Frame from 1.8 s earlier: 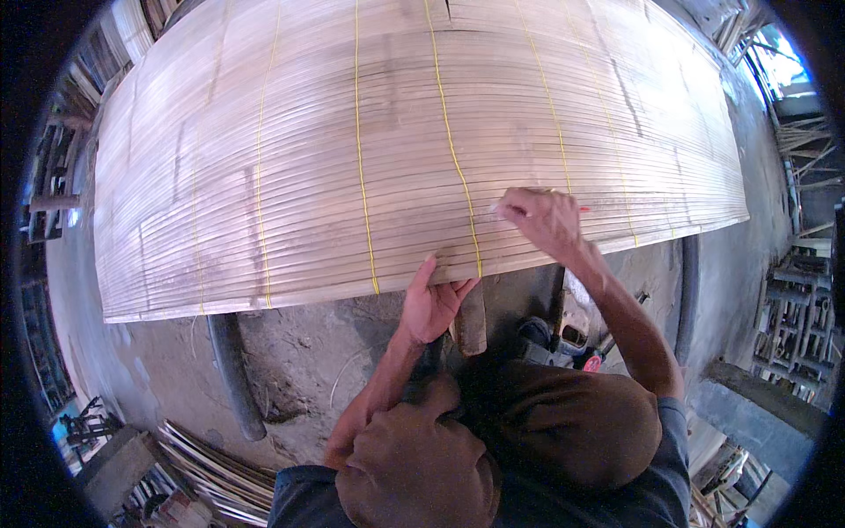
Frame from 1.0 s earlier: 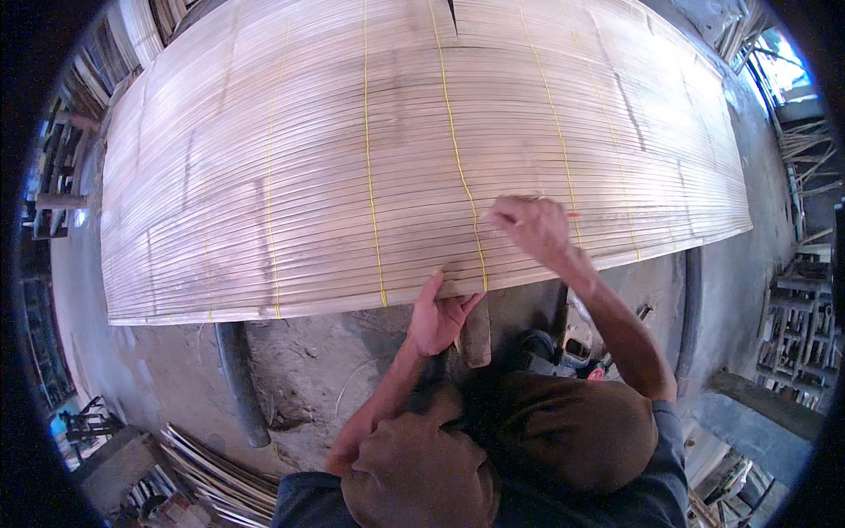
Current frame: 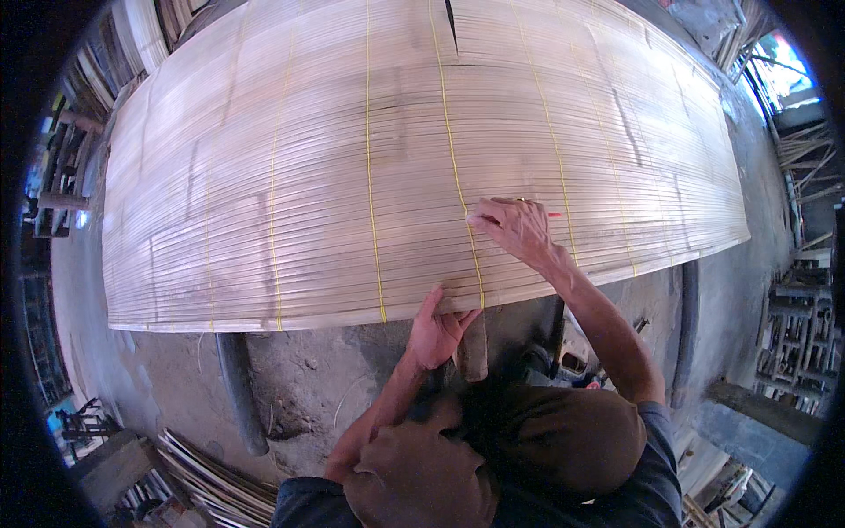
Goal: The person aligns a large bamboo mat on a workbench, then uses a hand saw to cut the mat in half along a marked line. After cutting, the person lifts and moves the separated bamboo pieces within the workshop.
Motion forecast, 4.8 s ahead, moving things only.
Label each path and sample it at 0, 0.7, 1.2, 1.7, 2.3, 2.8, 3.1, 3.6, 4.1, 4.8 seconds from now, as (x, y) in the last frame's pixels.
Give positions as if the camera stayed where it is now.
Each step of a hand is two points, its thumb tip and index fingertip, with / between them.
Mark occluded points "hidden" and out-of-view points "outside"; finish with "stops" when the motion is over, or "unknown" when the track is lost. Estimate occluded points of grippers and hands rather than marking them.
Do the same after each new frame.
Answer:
red pencil: (552, 214) (558, 206) (573, 221) (573, 230) (581, 237) (573, 247) (568, 249) (591, 249) (579, 256) (565, 256)
small pale piece of sandpaper: (473, 219) (478, 207) (493, 223) (492, 238) (503, 243) (492, 259) (485, 264) (511, 264) (494, 271) (480, 277)
right hand: (475, 219)/(482, 218) (482, 202)/(493, 201) (491, 225)/(503, 225) (493, 239)/(503, 236) (494, 246)/(501, 242) (496, 261)/(504, 256) (491, 266)/(494, 260) (507, 265)/(516, 261) (497, 274)/(505, 270) (484, 279)/(491, 273)

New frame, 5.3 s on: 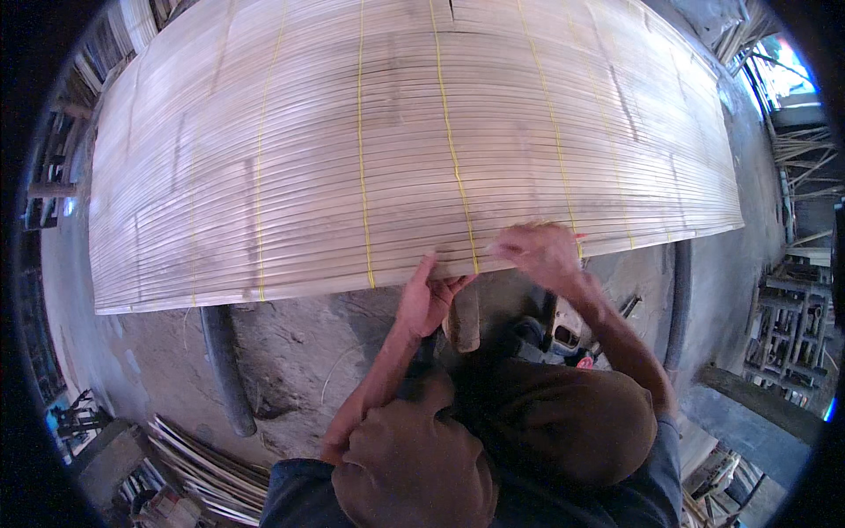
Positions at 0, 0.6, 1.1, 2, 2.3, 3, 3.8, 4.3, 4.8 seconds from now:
red pencil: (578, 236) (585, 262) (572, 260) (570, 224) (571, 219) (549, 217) (577, 204) (572, 201) (566, 195)
small pale piece of sandpaper: (492, 248) (498, 262) (488, 264) (485, 240) (485, 233) (468, 228) (497, 203) (495, 198) (488, 190)
right hand: (498, 250)/(505, 247) (503, 266)/(507, 259) (495, 264)/(501, 260) (488, 240)/(493, 234) (489, 234)/(494, 228) (478, 224)/(488, 219) (492, 213)/(498, 207) (484, 203)/(493, 201) (486, 187)/(496, 190)

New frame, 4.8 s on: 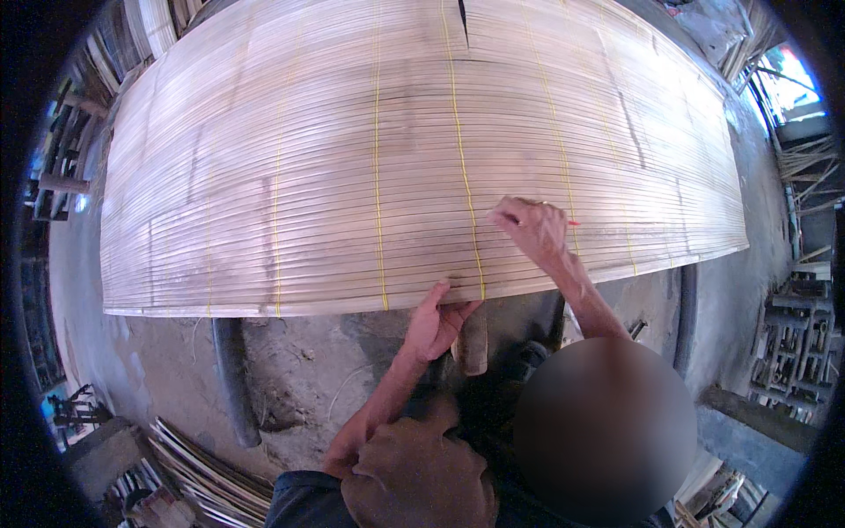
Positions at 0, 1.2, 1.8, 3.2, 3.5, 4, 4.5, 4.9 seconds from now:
red pencil: (570, 223) (580, 259) (573, 255) (571, 287) (574, 292) (568, 273) (587, 255) (573, 241)
small pale piece of sandpaper: (495, 218) (502, 263) (491, 266) (491, 291) (493, 292) (487, 280) (506, 260) (491, 250)
right hand: (493, 215)/(503, 217) (506, 260)/(514, 257) (493, 267)/(502, 263) (493, 294)/(502, 289) (497, 296)/(505, 291) (490, 277)/(498, 272) (513, 262)/(519, 257) (493, 254)/(501, 250)

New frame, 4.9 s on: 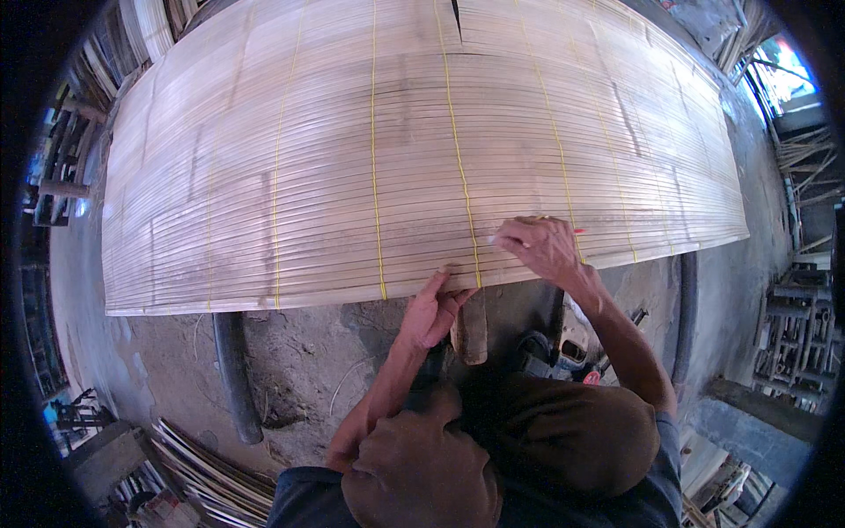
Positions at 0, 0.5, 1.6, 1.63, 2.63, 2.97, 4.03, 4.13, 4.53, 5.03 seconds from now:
red pencil: (576, 230) (572, 223) (554, 198) (559, 196) (570, 226) (577, 232) (578, 253) (570, 247) (592, 265) (572, 284)
small pale piece of sandpaper: (494, 239) (493, 230) (476, 198) (480, 192) (490, 235) (500, 242) (497, 268) (486, 265) (510, 270) (491, 284)
right hand: (497, 243)/(504, 239) (495, 232)/(499, 228) (481, 194)/(492, 194) (485, 189)/(497, 191) (493, 238)/(502, 234) (498, 246)/(505, 243) (502, 269)/(509, 262) (497, 267)/(505, 260) (511, 275)/(516, 270) (504, 286)/(508, 279)

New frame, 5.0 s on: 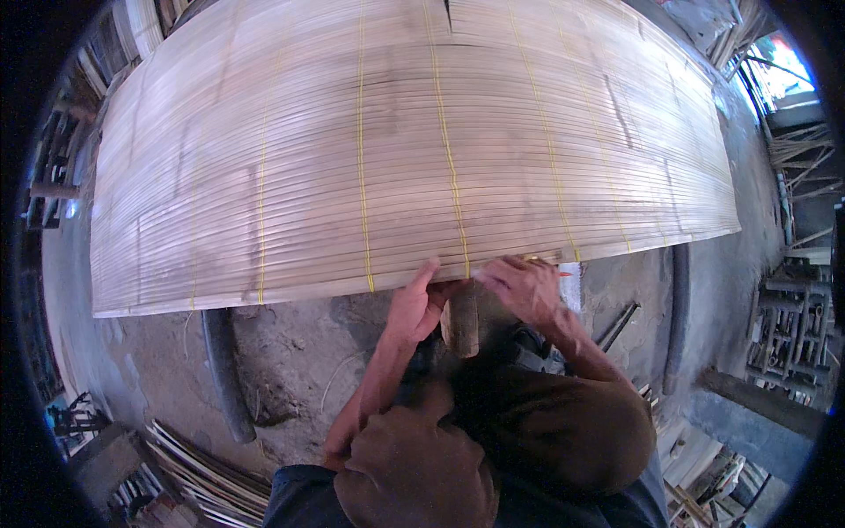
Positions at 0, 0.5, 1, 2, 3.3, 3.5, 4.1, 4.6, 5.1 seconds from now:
hand saw: (570, 290) (570, 290) (570, 290) (570, 290) (570, 294) (577, 295) (703, 413) outside (490, 11)
small pale piece of sandpaper: (478, 275) (497, 267) hidden hidden hidden hidden hidden hidden hidden
left hand: (433, 259)/(442, 247) (435, 262)/(440, 248) (427, 264)/(432, 253) (441, 300)/(437, 316) (442, 69)/(430, 45) (437, 73)/(426, 49) (434, 76)/(428, 50) stops
right hand: (491, 276)/(495, 270) (505, 274)/(509, 267) (546, 326)/(549, 322) (587, 384)/(588, 383) (547, 364)/(556, 352) (554, 385)/(563, 371) (597, 519)/(600, 518) (601, 195)/(602, 182) (518, 181)/(526, 161)

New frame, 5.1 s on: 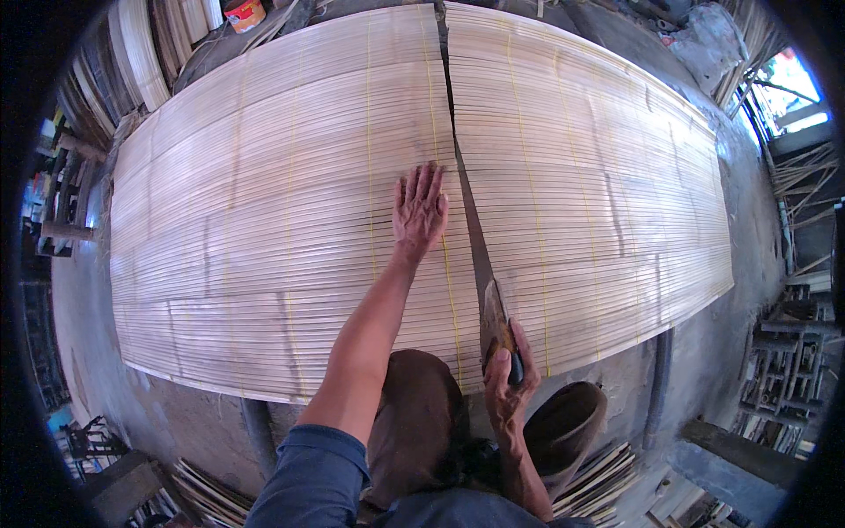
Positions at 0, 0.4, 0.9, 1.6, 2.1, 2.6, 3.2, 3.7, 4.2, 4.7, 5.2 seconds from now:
hand saw: (485, 271) (485, 291) (485, 290) (467, 185) (463, 185) (471, 197) (470, 300) (469, 320) (473, 321) (473, 321) (468, 231)
right hand: (503, 348)/(512, 323) (502, 365)/(512, 339) (491, 340)/(502, 317) (484, 249)/(488, 233) (483, 251)/(486, 235) (491, 259)/(496, 243) (502, 351)/(509, 327) (502, 379)/(511, 352) (502, 383)/(512, 357) (495, 385)/(508, 358) (489, 283)/(496, 265)

